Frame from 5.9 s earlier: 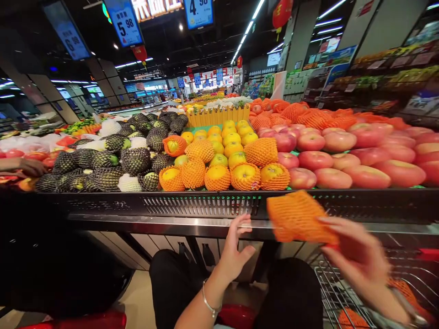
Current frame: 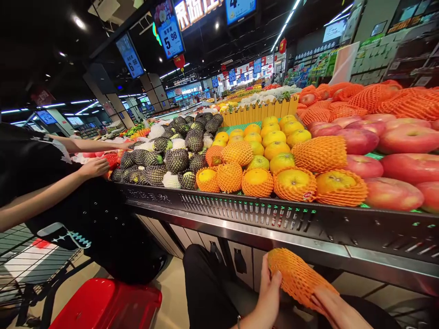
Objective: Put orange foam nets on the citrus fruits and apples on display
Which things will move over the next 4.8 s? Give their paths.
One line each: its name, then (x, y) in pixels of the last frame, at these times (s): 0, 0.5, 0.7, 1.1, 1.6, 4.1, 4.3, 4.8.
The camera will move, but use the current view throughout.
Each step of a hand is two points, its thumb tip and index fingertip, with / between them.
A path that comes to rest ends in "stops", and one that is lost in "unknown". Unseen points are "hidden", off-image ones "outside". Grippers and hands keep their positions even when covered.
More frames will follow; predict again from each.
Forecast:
red-orange foam net: (214, 155) (214, 155) (214, 155) (214, 155) (214, 155) (210, 143) (217, 125) (234, 110)
orange citrus fruit: (215, 158) (215, 158) (215, 158) (215, 158) (215, 158) (213, 145) (219, 128) (236, 116)
yellow-green citrus fruit: (283, 267) (294, 278) (297, 282) (300, 278) (310, 278) (165, 218) (180, 153) (218, 159)
orange foam net: (298, 278) (299, 284) (303, 286) (307, 287) (317, 283) (167, 218) (180, 154) (219, 159)
left hand: (277, 271)/(272, 252) (281, 267)/(290, 262) (275, 263)/(286, 261) (313, 304)/(291, 260) (288, 280)/(287, 283) (167, 226)/(156, 210) (188, 164)/(174, 146) (220, 169)/(217, 151)

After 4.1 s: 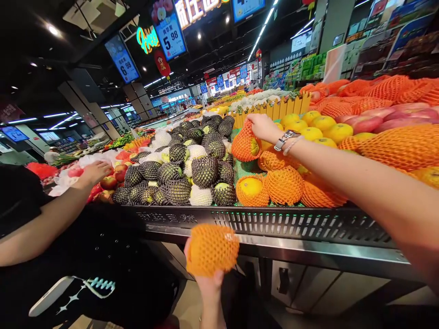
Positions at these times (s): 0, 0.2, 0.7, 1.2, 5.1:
red-orange foam net: (244, 144) (255, 121) (289, 100) (241, 146) hidden
orange citrus fruit: (248, 146) (258, 125) (291, 108) (245, 150) (396, 303)
yellow-green citrus fruit: (210, 249) (222, 159) (254, 161) hidden (256, 167)
orange foam net: (213, 249) (222, 160) (255, 162) hidden (256, 167)
left hand: (221, 265)/(191, 238) (234, 172)/(211, 151) (255, 174)/(248, 153) (261, 153)/(224, 145) (379, 287)/(400, 282)
right hand: (255, 124)/(246, 126) (272, 99)/(262, 97) (319, 62)/(304, 60) (270, 122)/(245, 120) unknown

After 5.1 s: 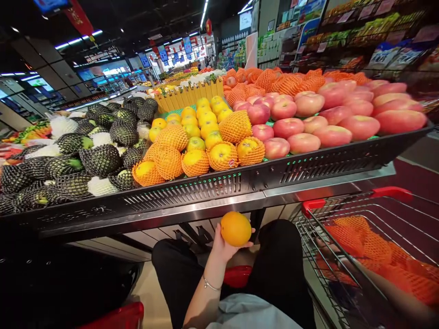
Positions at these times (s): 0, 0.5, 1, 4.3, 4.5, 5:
orange citrus fruit: (235, 228) (218, 236) (184, 249) (187, 235) (191, 231) (198, 232)
orange foam net: hidden hidden (206, 221) hidden hidden (209, 236)
left hand: (219, 223)/(240, 216) (197, 239)/(219, 212) (165, 268)/(181, 220) (178, 237)/(180, 222) (188, 234)/(185, 221) (195, 232)/(196, 218)

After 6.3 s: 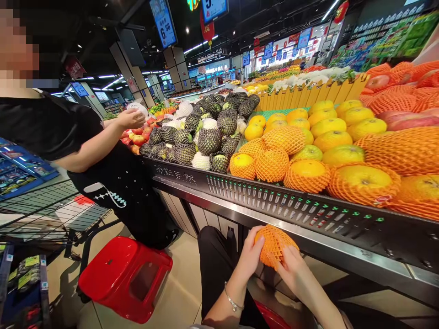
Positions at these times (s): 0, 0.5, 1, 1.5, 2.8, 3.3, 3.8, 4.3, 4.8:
orange citrus fruit: (272, 246) (270, 243) (281, 250) (281, 251) (290, 248) (280, 245) (278, 242) (282, 246) (278, 248)
orange foam net: (276, 247) (275, 245) (285, 252) (283, 253) (296, 251) (283, 246) (277, 242) (281, 245) (278, 247)
left hand: (264, 237)/(267, 230) (256, 229)/(259, 228) (285, 253)/(281, 231) (272, 239)/(274, 232) (281, 255)/(275, 252) (259, 239)/(262, 241) (260, 233)/(260, 238) (261, 243)/(261, 242) (251, 234)/(252, 234)
right hand: (279, 255)/(272, 251) (283, 258)/(280, 247) (280, 256)/(283, 238) (278, 262)/(286, 240) unknown

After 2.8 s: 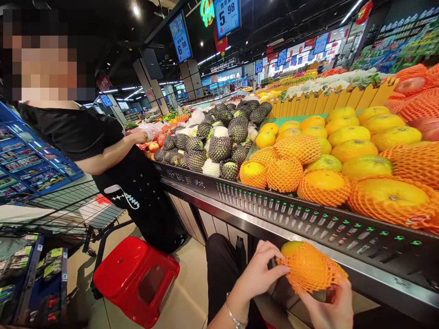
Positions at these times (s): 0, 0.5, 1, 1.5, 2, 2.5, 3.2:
orange citrus fruit: (304, 265) (293, 261) (291, 257) (295, 261) (290, 264) (289, 259) (277, 252)
orange foam net: (311, 269) (296, 262) (289, 257) (294, 260) (290, 263) (286, 257) (275, 250)
left hand: (293, 271)/(287, 267) (269, 252)/(273, 254) (271, 245)/(270, 250) (271, 257)/(271, 255) (261, 245)/(262, 245) unknown

